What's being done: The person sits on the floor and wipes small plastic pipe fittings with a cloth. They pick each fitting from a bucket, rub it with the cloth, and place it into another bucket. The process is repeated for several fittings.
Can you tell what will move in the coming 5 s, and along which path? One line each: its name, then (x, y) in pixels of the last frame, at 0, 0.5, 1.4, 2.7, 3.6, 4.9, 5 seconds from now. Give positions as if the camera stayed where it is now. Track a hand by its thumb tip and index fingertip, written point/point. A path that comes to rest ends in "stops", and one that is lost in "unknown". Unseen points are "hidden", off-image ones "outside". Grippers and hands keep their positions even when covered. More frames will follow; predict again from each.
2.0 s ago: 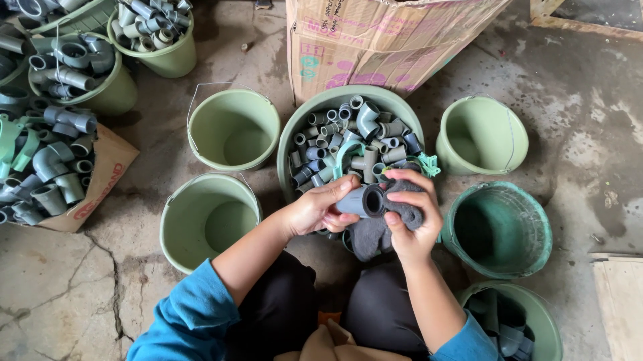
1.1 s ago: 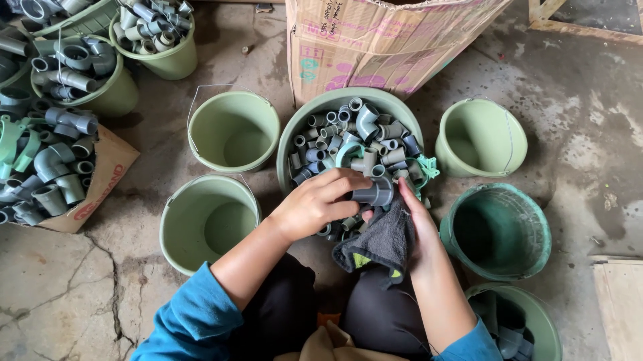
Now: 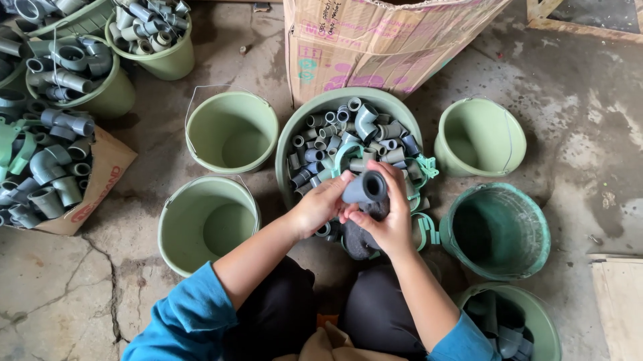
dark grey cloth: (363, 231) (366, 234) (378, 225) (503, 304) (361, 193) (395, 187) (402, 189)
blue-grey pipe coupling: (365, 189) (384, 192) (489, 288) (531, 357) hidden hidden hidden
left hand: (348, 173)/(364, 191) (383, 236)/(381, 171) (377, 228)/(379, 205) (505, 316)/(500, 287) (354, 195)/(341, 162) (343, 164)/(333, 158) (333, 194)/(331, 175)
right hand: (347, 214)/(373, 164) (378, 195)/(384, 171) (478, 287)/(489, 272) (520, 352)/(540, 350) (366, 175)/(373, 167) (429, 159)/(399, 155) (437, 162)/(409, 160)

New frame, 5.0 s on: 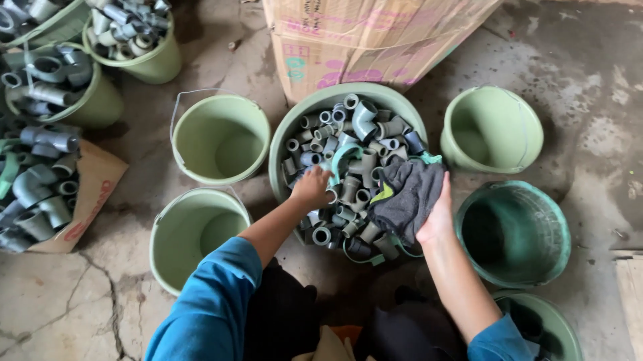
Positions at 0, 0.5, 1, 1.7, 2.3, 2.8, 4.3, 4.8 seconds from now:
dark grey cloth: (407, 197) (400, 199) (396, 202) (399, 204) (358, 251) (374, 257) (376, 231) (382, 229)
grey-green pipe coupling: hidden hidden (328, 183) (372, 201) (336, 226) hidden (365, 191) (364, 208)
left hand: (334, 198)/(330, 177) (328, 205)/(330, 187) (338, 195)/(339, 174) (368, 226)/(357, 165) (351, 237)/(346, 212) (356, 237)/(354, 222) (377, 207)/(376, 186) (383, 237)/(388, 219)
right hand: (446, 167)/(414, 163) (431, 174)/(404, 175) (430, 172)/(397, 173) (434, 174)/(385, 163) (331, 268)/(345, 199) (340, 262)/(348, 236) (388, 179)/(381, 181) (383, 180)/(380, 190)

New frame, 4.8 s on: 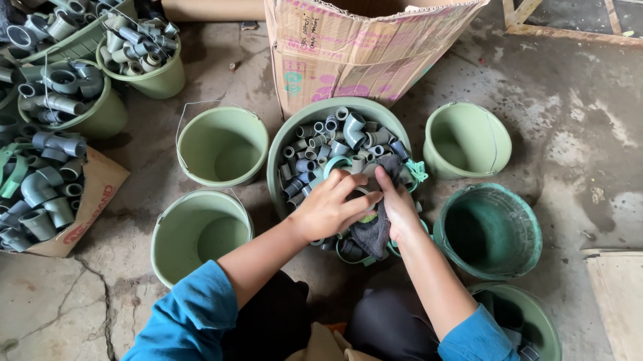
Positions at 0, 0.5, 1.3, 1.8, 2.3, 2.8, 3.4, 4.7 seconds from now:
dark grey cloth: (374, 213) (381, 189) (380, 190) (376, 182) (372, 193) (364, 191) (380, 231) (359, 208)
grey-green pipe coupling: (358, 191) (353, 189) (350, 160) (353, 178) (349, 186) (355, 191) (364, 197) (333, 184)
left hand: (374, 210)/(378, 195) (360, 198)/(375, 205) (351, 177)/(343, 173) (350, 182)/(352, 164) (348, 174)/(351, 179) (340, 175)/(348, 195) (357, 221)/(361, 190) (313, 165)/(329, 178)
right hand: (373, 166)/(371, 180) (382, 172)/(384, 158) (423, 167)/(389, 147) (367, 187)/(386, 157) (371, 185)/(375, 181) (353, 187)/(363, 174) (375, 169)/(348, 186) (355, 196)/(351, 186)

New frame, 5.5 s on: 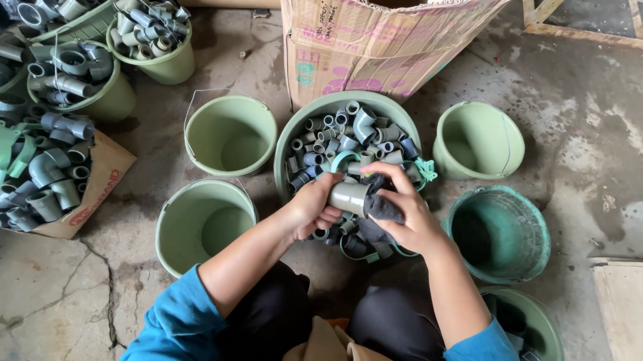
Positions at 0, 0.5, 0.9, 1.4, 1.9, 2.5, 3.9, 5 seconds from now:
dark grey cloth: (380, 208) (415, 207) (370, 206) (380, 244) (384, 227) (371, 204) (358, 225) (403, 190)
grey-green pipe coupling: (351, 198) (353, 203) (344, 189) (365, 201) (365, 200) (349, 176) (348, 201) (367, 182)
left hand: (341, 173)/(342, 196) (348, 191)/(340, 215) (332, 167)/(340, 185) (377, 224)/(376, 179) (369, 205)/(379, 183) (349, 185)/(347, 166) (343, 170)/(352, 190) (373, 204)/(377, 174)
right hand: (366, 212)/(367, 208) (415, 219)/(415, 211) (365, 195)/(366, 194) (379, 186)/(369, 189) (393, 182)/(386, 184) (392, 183)/(387, 177) (371, 196)/(351, 182) (440, 162)/(401, 158)

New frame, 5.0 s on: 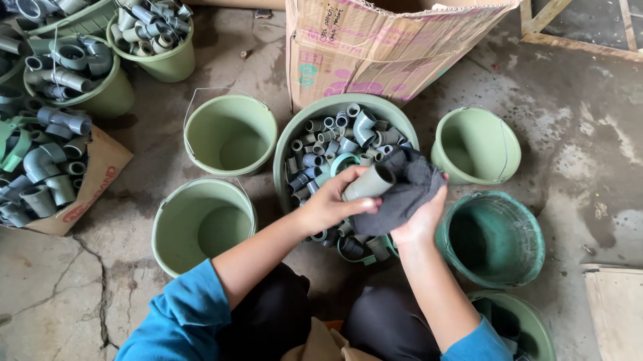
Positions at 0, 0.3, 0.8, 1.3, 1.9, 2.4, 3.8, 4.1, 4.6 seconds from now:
dark grey cloth: (404, 193) (399, 182) (389, 201) (420, 193) (385, 189) (386, 234) (371, 198) (351, 217) (397, 226)
grey-green pipe coupling: (369, 185) (376, 187) (374, 183) (374, 181) (361, 187) (373, 197) (396, 185) (390, 190) (456, 236)
left hand: (374, 206)/(378, 176) (384, 203)/(383, 170) (384, 198)/(376, 167) (378, 193)/(361, 174) (366, 187)/(363, 177) (376, 207)/(373, 178) (380, 224)/(378, 151) (358, 198)/(372, 176) (403, 220)/(414, 202)
right hand: (442, 166)/(403, 161) (412, 189)/(401, 175) (431, 174)/(390, 164) (400, 193)/(414, 177) (383, 188)/(387, 174) (385, 192)/(384, 182) (386, 185)/(388, 159) (368, 201)/(384, 162) (430, 235)/(457, 214)

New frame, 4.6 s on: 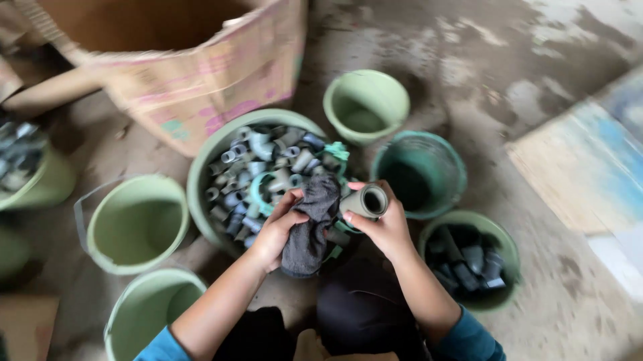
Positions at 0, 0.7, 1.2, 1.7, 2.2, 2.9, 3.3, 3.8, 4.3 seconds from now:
dark grey cloth: (310, 226) (439, 255) (450, 258) (450, 259) (394, 227) (274, 219) (284, 216) (282, 208) (280, 212)
grey-green pipe coupling: (364, 204) (509, 266) (474, 232) hidden hidden hidden hidden hidden hidden
left hand: (311, 218)/(315, 196) (458, 241)/(450, 230) (473, 246)/(452, 237) (473, 251)/(451, 240) (409, 206)/(395, 185) (238, 224)/(234, 207) (242, 175)/(236, 166) (237, 173)/(235, 169) (241, 216)/(235, 202)
right hand: (343, 216)/(355, 185) (489, 269)/(512, 260) (472, 244)/(479, 226) (466, 242)/(465, 226) (406, 221)/(406, 176) (271, 204)/(274, 200) (279, 202)/(283, 200) (280, 193)/(283, 194) (278, 191)/(277, 195)

